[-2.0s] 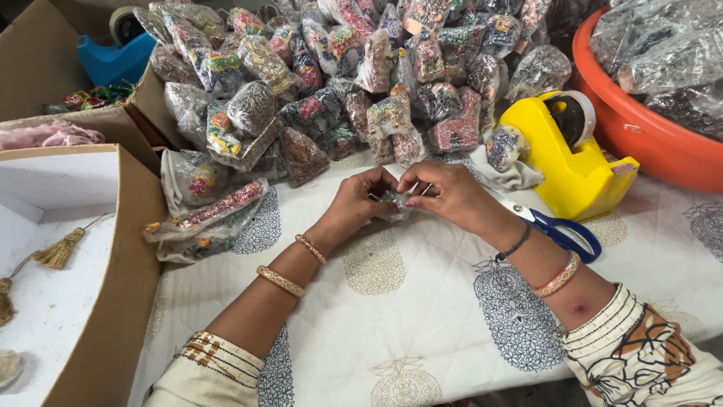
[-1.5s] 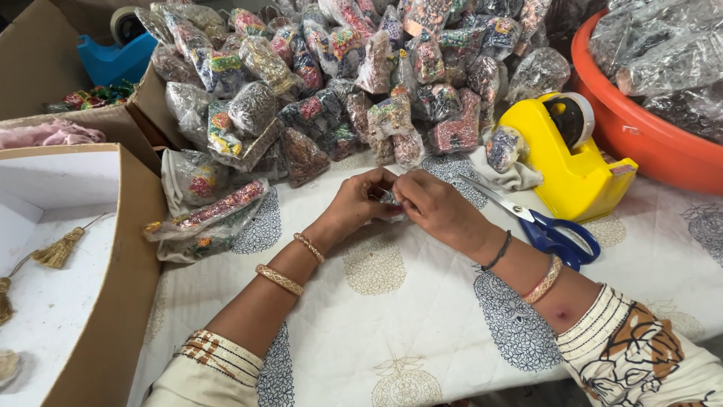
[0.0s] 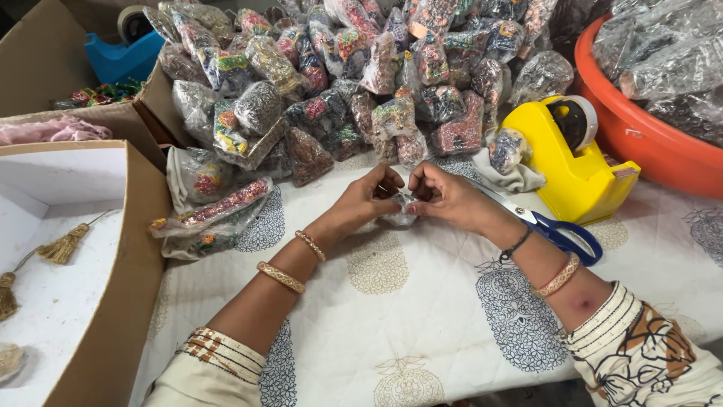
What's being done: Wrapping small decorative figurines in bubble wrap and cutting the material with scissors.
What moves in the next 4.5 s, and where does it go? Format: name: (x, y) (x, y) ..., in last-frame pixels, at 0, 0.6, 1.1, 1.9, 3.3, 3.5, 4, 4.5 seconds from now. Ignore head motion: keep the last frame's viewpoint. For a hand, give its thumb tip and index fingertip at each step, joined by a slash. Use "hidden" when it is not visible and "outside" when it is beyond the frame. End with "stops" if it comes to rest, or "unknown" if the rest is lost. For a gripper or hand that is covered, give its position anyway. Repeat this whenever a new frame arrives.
piece of clear tape: hidden hidden hidden hidden hidden hidden (620, 171) (604, 208)
left hand: (403, 210)/(400, 186) (404, 210)/(398, 200) (403, 207)/(399, 195) (403, 206)/(400, 194) (414, 215)/(408, 198) stops
right hand: (410, 208)/(410, 189) (416, 210)/(413, 192) (418, 196)/(423, 175) (624, 186)/(646, 177) (626, 153)/(627, 150) (625, 160)/(631, 155) (626, 181)/(638, 175) (606, 200)/(608, 197)

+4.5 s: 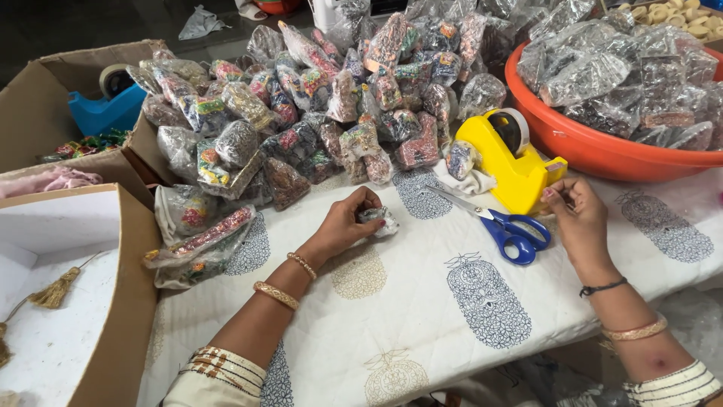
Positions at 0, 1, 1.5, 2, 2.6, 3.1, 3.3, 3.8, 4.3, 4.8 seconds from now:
small plastic-wrapped figurine: (381, 222) (382, 218) (384, 216) (381, 218) (381, 216) (386, 198) stops
piece of clear tape: (547, 200) (386, 213) hidden hidden hidden hidden hidden hidden hidden hidden
left hand: (384, 225)/(379, 210) (385, 221)/(385, 207) (384, 219)/(388, 207) (392, 228)/(389, 209) (385, 223)/(383, 203) (372, 198)/(377, 189) (383, 211)/(385, 186) (382, 208)/(385, 191) (389, 218)/(386, 184) (391, 214)/(388, 188)
right hand: (547, 192)/(549, 190) (389, 222)/(396, 213) (387, 220)/(397, 202) (391, 224)/(392, 212) (393, 218)/(392, 210) (389, 214)/(389, 192) (394, 207)/(389, 192) (392, 211)/(397, 181) (395, 204)/(405, 179) (397, 211)/(400, 186)

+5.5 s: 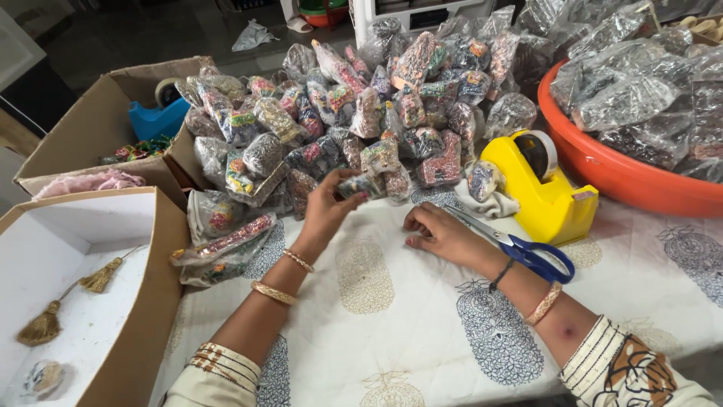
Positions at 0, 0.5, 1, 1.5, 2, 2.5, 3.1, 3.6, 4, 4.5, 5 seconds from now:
small plastic-wrapped figurine: (358, 187) (374, 129) (379, 135) stops
clear bubble wrap sheet: hidden hidden hidden hidden hidden hidden hidden hidden outside outside (678, 320)
left hand: (364, 198)/(360, 177) (382, 138)/(368, 121) (379, 138)/(368, 124) (369, 149)/(362, 142) (396, 311)/(399, 269) (294, 380)/(299, 353) (276, 307)/(279, 279) unknown
right hand: (406, 243)/(411, 229) (405, 247)/(407, 230) (404, 248)/(406, 229) (405, 248)/(406, 231) (411, 246)/(411, 230) (410, 247)/(408, 231) (536, 294)/(538, 285) (682, 384)/(691, 345) outside outside (685, 380)/(703, 366)

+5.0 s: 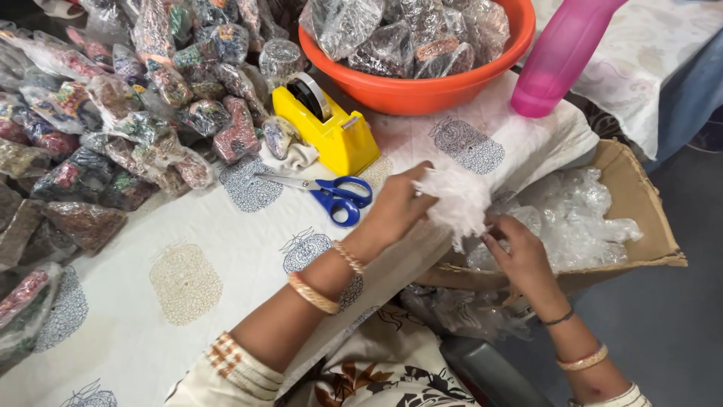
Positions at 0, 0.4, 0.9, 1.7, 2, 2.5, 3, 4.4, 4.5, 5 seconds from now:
clear bubble wrap sheet: (455, 201) (377, 203) (310, 213) (293, 196) (292, 194) (297, 248) (293, 253) (294, 247) (301, 251) (281, 253)
left hand: (437, 199)/(435, 169) (365, 203)/(362, 181) (274, 213)/(257, 207) (281, 222)/(253, 166) (267, 225)/(240, 163) (294, 235)/(286, 212) (277, 215)/(276, 214) (257, 206)/(262, 198) (284, 224)/(277, 201) (271, 254)/(269, 223)
right hand: (483, 241)/(492, 225) (449, 228)/(452, 206) (341, 185)/(335, 170) (324, 205)/(324, 172) (339, 190)/(338, 167) (318, 214)/(313, 203) (323, 199)/(323, 185) (331, 195)/(329, 188) (328, 197)/(325, 188) (289, 275)/(277, 233)

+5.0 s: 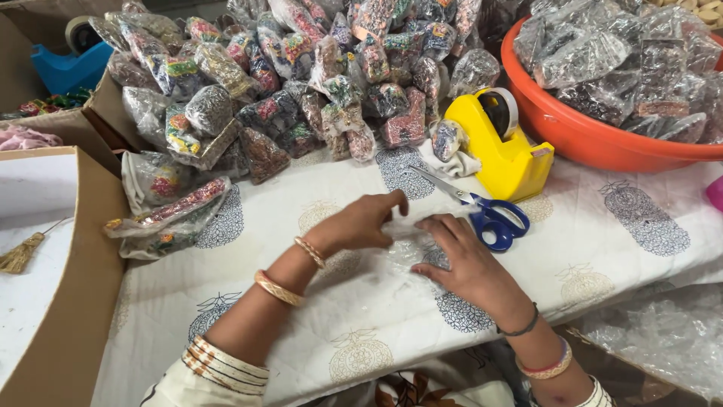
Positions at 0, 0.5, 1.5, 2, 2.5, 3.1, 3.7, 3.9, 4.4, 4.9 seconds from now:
clear bubble wrap sheet: (409, 243) (381, 228) (411, 218) (420, 206) (402, 206) (399, 212) (372, 204) (378, 227) (399, 213) (401, 214)
left hand: (394, 240)/(403, 212) (356, 209)/(358, 202) (395, 197)/(388, 188) (391, 207)/(378, 205) (384, 189)/(389, 186) (386, 184)/(386, 165) (336, 161)/(341, 149) (392, 220)/(398, 199) (403, 240)/(395, 185) (394, 231)/(365, 178)
right hand: (414, 267)/(418, 225) (415, 283)/(413, 218) (400, 176)/(403, 179) (446, 145)/(441, 158) (433, 155)/(428, 164) (422, 165)/(419, 166) (393, 218)/(396, 164) (399, 218)/(402, 169) (442, 209)/(439, 194) (461, 200)/(459, 193)

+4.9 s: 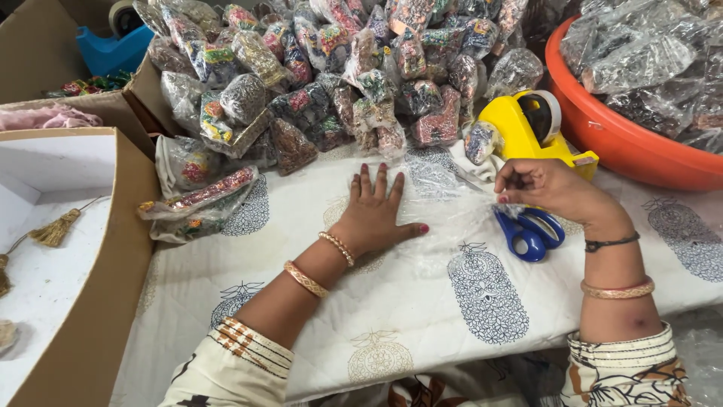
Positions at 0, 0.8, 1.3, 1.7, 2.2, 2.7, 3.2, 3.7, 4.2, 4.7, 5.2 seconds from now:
clear bubble wrap sheet: (435, 211) (429, 210) (421, 217) (408, 213) (392, 210) (389, 210) (390, 211) stops
blue-handled scissors: (503, 210) (503, 210) (503, 210) (503, 210) (503, 210) (503, 210) (503, 210) (491, 208) (506, 231) (552, 307) (521, 322)
left hand: (428, 229)/(400, 172) (411, 215)/(426, 189) (389, 247)/(391, 189) (420, 219)/(412, 191) (430, 236)/(432, 179) (432, 242)/(441, 197) (439, 251)/(453, 205) (443, 253)/(445, 200) (445, 251)/(438, 197) (449, 248)/(439, 193) (450, 245)/(438, 192)
right hand: (500, 202)/(498, 195) (468, 265)/(463, 260) (488, 247)/(498, 262) (446, 214)/(455, 188) (467, 206)/(473, 195) (445, 201)/(438, 174) (461, 181)/(460, 167) (504, 215)/(507, 206) (531, 264)/(534, 223) (567, 330)/(568, 308) (538, 321)/(543, 335)

